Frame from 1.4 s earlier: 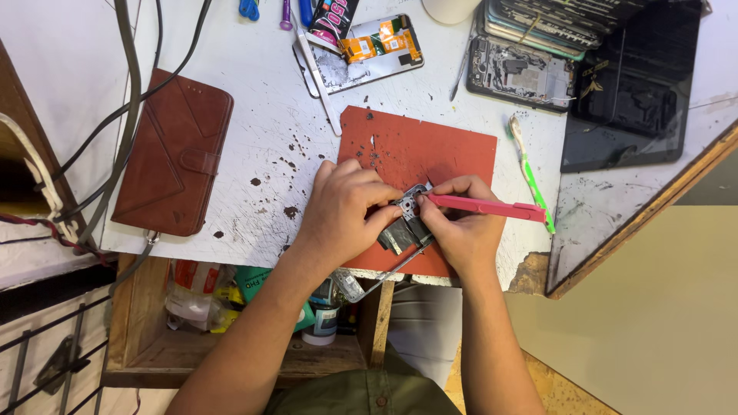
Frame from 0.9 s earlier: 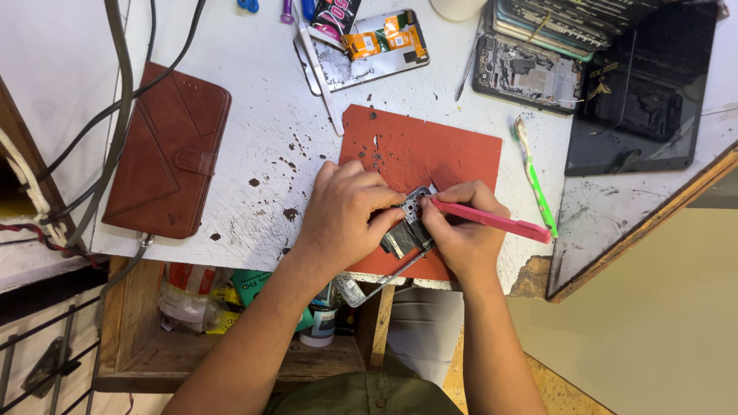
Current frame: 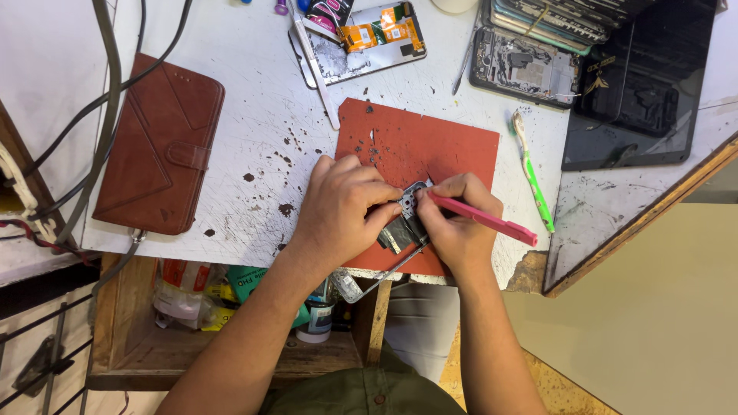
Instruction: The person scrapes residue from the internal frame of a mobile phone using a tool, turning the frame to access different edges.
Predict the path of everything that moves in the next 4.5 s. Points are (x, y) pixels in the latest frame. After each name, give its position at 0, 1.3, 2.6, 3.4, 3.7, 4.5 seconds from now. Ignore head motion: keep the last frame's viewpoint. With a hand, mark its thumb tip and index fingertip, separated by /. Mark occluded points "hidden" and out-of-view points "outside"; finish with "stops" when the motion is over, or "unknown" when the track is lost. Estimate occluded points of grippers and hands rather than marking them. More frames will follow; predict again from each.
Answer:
left hand: (399, 210)/(395, 200) (400, 211)/(395, 201) (396, 213)/(384, 207) stops
right hand: (420, 195)/(436, 201) (422, 195)/(438, 198) (417, 197)/(446, 187) stops

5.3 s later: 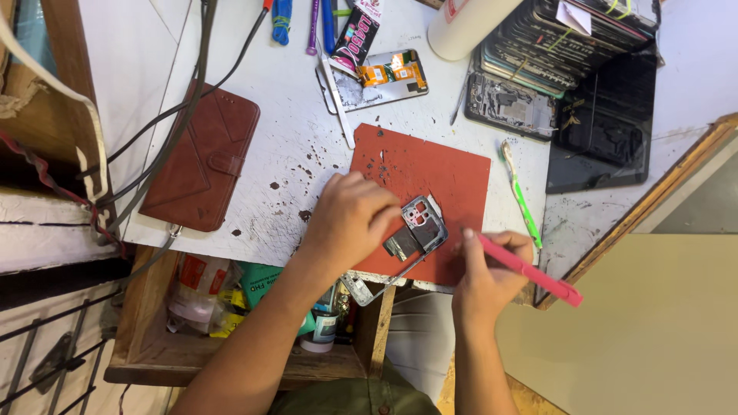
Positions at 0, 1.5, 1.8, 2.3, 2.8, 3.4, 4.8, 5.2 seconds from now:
pink craft knife: (525, 267) (514, 202) (476, 210) (452, 207) (445, 215) (452, 214) (450, 221) (450, 221)
gray phone internal frame: (395, 250) (439, 238) (430, 234) (425, 237) stops
left hand: (401, 211)/(392, 207) (408, 231)/(404, 220) (404, 223)/(390, 188) (392, 223)/(380, 196) (390, 218)/(378, 199) stops
right hand: (470, 234)/(495, 242) (462, 183)/(478, 184) (419, 202)/(436, 197) (398, 211)/(407, 204) (396, 201)/(407, 202) (399, 203)/(410, 204) (394, 208)/(406, 210) (398, 203)/(411, 207)

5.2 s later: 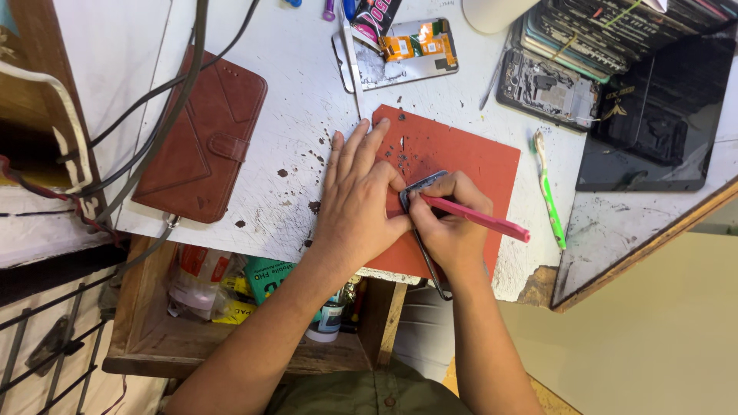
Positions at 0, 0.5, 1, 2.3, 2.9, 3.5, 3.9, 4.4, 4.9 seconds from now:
pink craft knife: (474, 216) (472, 213) (475, 217) (474, 215) (529, 210) (530, 218) (499, 222) stops
gray phone internal frame: (443, 234) (443, 234) (444, 234) (444, 233) (453, 237) (461, 234) (455, 231) (454, 232) (450, 229)
left hand: (411, 209)/(395, 191) (409, 209)/(393, 192) (411, 210)/(395, 191) (411, 210)/(396, 193) (421, 241)/(412, 186) (431, 244)/(404, 205) (417, 203)/(405, 205) (417, 195)/(401, 190) (400, 175)/(388, 176)
right hand: (417, 192)/(432, 198) (414, 193)/(428, 201) (415, 194)/(430, 202) (423, 190)/(438, 201) (460, 193)/(482, 190) (467, 190)/(482, 189) (445, 200)/(454, 193) stops

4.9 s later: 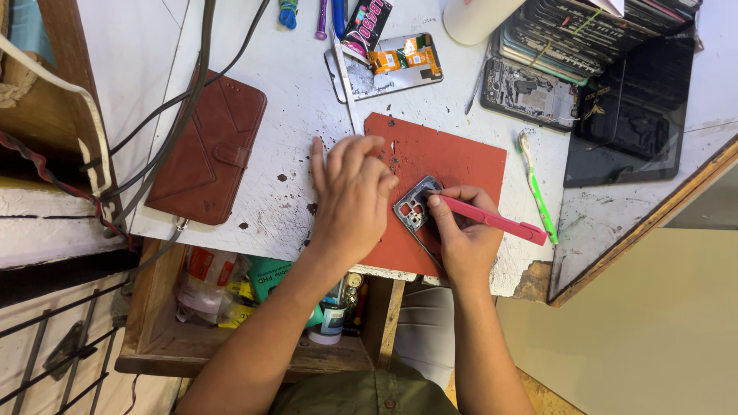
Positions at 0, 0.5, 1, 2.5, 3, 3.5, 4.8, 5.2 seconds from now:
pink craft knife: (488, 218) (474, 206) (465, 217) (471, 219) (466, 228) (465, 226) (465, 224) (536, 219)
left hand: (394, 178)/(383, 181) (405, 222)/(392, 206) (399, 220)/(389, 215) (399, 223)/(387, 215) (401, 224)/(388, 215) (402, 224)/(387, 216) (400, 222)/(388, 216) (406, 218)/(394, 210)
right hand: (434, 199)/(443, 196) (415, 206)/(431, 198) (409, 208)/(424, 207) (412, 203)/(427, 208) (414, 203)/(428, 208) (413, 205)/(425, 210) (415, 201)/(429, 209) (475, 195)/(497, 197)

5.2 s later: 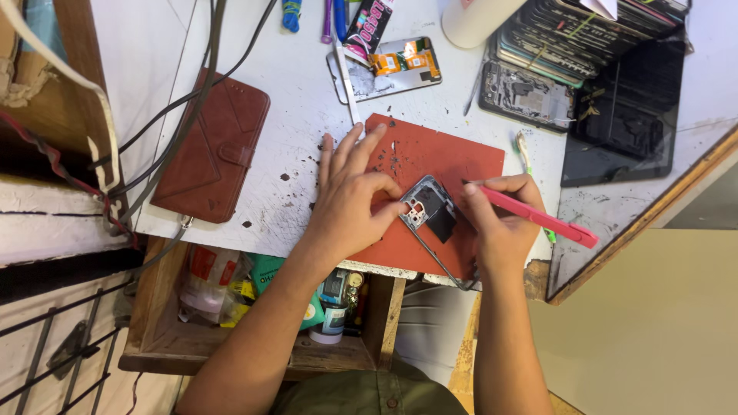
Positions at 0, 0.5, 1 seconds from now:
pink craft knife: (532, 213) (542, 230) (544, 258)
left hand: (404, 214)/(392, 206) (404, 201)/(397, 205) (403, 194)/(392, 189)
right hand: (471, 191)/(493, 192) (504, 202)/(508, 201) (508, 226)/(514, 222)

